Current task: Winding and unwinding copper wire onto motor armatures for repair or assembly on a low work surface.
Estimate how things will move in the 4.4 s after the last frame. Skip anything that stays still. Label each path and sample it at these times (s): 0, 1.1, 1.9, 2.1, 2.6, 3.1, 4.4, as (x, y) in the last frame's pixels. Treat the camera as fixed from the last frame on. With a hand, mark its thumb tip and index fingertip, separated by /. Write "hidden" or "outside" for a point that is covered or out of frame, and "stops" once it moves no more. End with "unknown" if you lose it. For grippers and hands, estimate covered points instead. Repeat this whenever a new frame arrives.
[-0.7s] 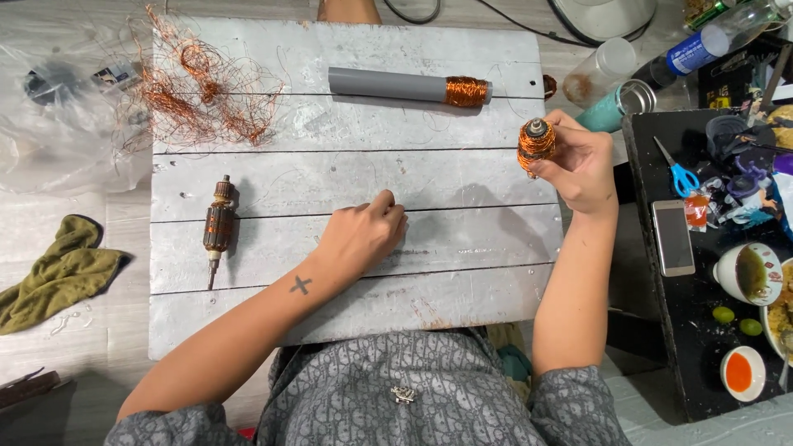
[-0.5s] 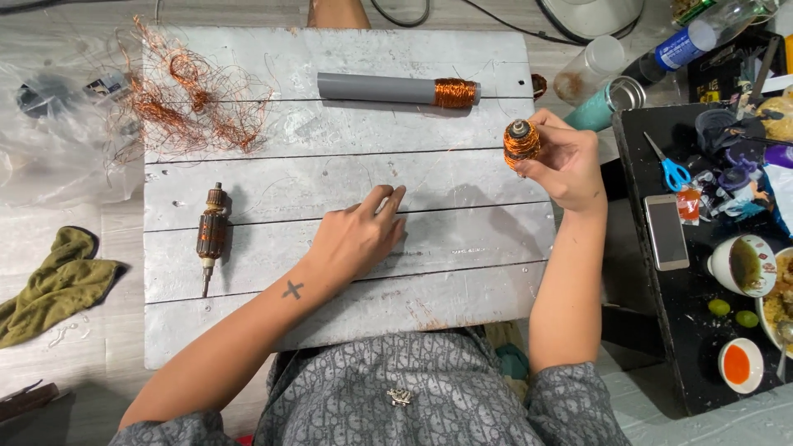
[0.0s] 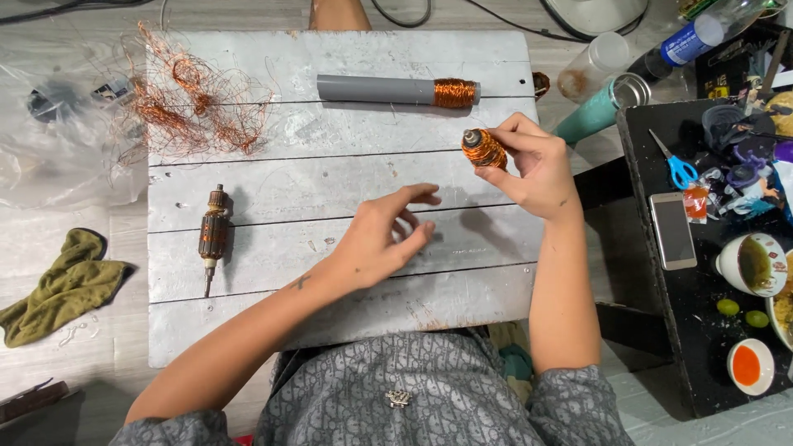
copper-wound motor armature: (484, 150) (382, 198) (367, 200) (359, 197) (312, 214) (287, 196) (326, 184)
left hand: (430, 225)/(436, 188) (389, 213)/(390, 202) (374, 212)/(372, 194) (365, 209)/(367, 195) (318, 227)/(331, 214) (291, 211)/(310, 205) (333, 198)/(329, 173)
right hand: (471, 169)/(478, 133) (416, 197)/(407, 172) (426, 193)/(420, 195) (432, 181)/(426, 185) (451, 163)/(427, 158) (380, 275)/(362, 218) (447, 289)/(441, 273)

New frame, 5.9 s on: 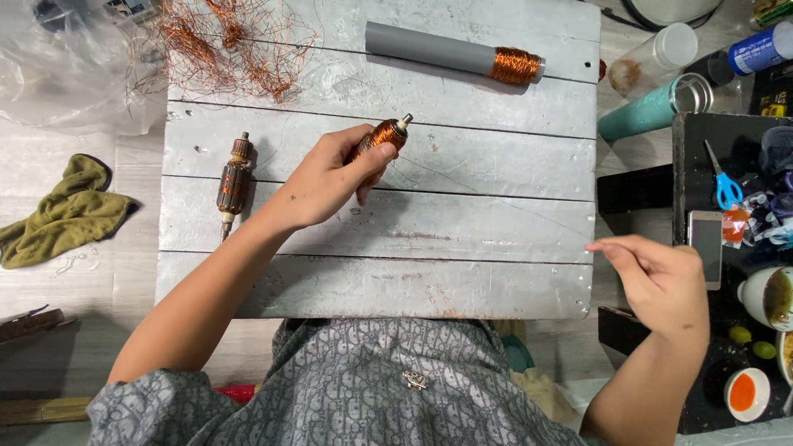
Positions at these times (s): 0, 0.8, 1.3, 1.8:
copper-wound motor armature: (377, 146) (407, 178) (419, 202) (400, 184)
left hand: (389, 150)/(391, 166) (420, 183)/(413, 189) (430, 209)/(414, 211) (410, 201)/(396, 203)
right hand: (608, 248)/(597, 242) (455, 198)/(441, 208) (453, 192)/(452, 207) (447, 223)/(438, 226)

